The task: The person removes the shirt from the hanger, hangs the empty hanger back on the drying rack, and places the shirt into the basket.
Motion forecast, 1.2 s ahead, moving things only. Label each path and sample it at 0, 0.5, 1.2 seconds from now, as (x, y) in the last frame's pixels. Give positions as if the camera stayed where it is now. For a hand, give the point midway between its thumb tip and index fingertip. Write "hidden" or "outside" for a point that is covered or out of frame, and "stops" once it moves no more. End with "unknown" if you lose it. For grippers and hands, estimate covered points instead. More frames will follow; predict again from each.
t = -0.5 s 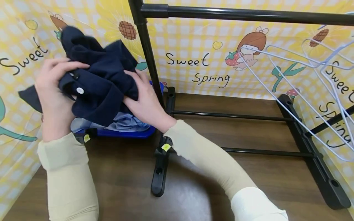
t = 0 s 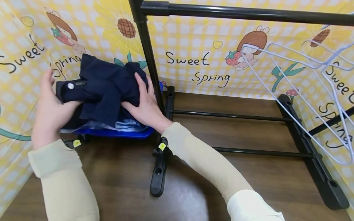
left hand: (67, 81) (64, 75) (103, 99)
right hand: (123, 87) (111, 89) (115, 103)

